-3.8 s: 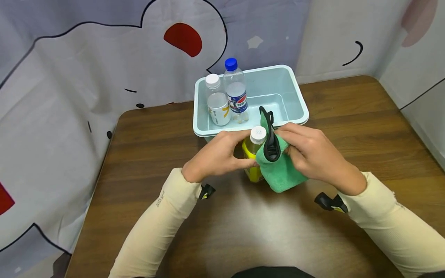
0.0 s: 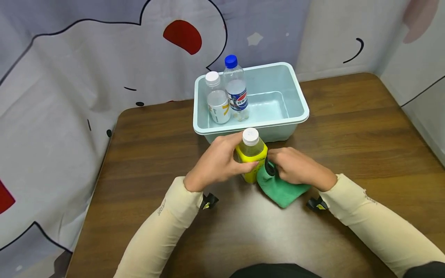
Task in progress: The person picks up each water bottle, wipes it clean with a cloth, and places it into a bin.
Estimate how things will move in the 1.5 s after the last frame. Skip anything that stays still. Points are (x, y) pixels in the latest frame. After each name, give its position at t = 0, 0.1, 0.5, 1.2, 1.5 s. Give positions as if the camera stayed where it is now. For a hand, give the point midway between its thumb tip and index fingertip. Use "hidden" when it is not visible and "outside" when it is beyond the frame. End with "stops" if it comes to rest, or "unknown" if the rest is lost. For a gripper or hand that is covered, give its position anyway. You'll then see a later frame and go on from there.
yellow-labeled bottle with white cap: (252, 158) (252, 158) (249, 151) (251, 130) hidden
green cloth with black trim: (281, 186) (282, 187) (288, 191) (290, 196) hidden
left hand: (253, 153) (253, 153) (249, 146) (251, 125) unknown
right hand: (273, 163) (273, 166) (275, 170) (276, 174) unknown

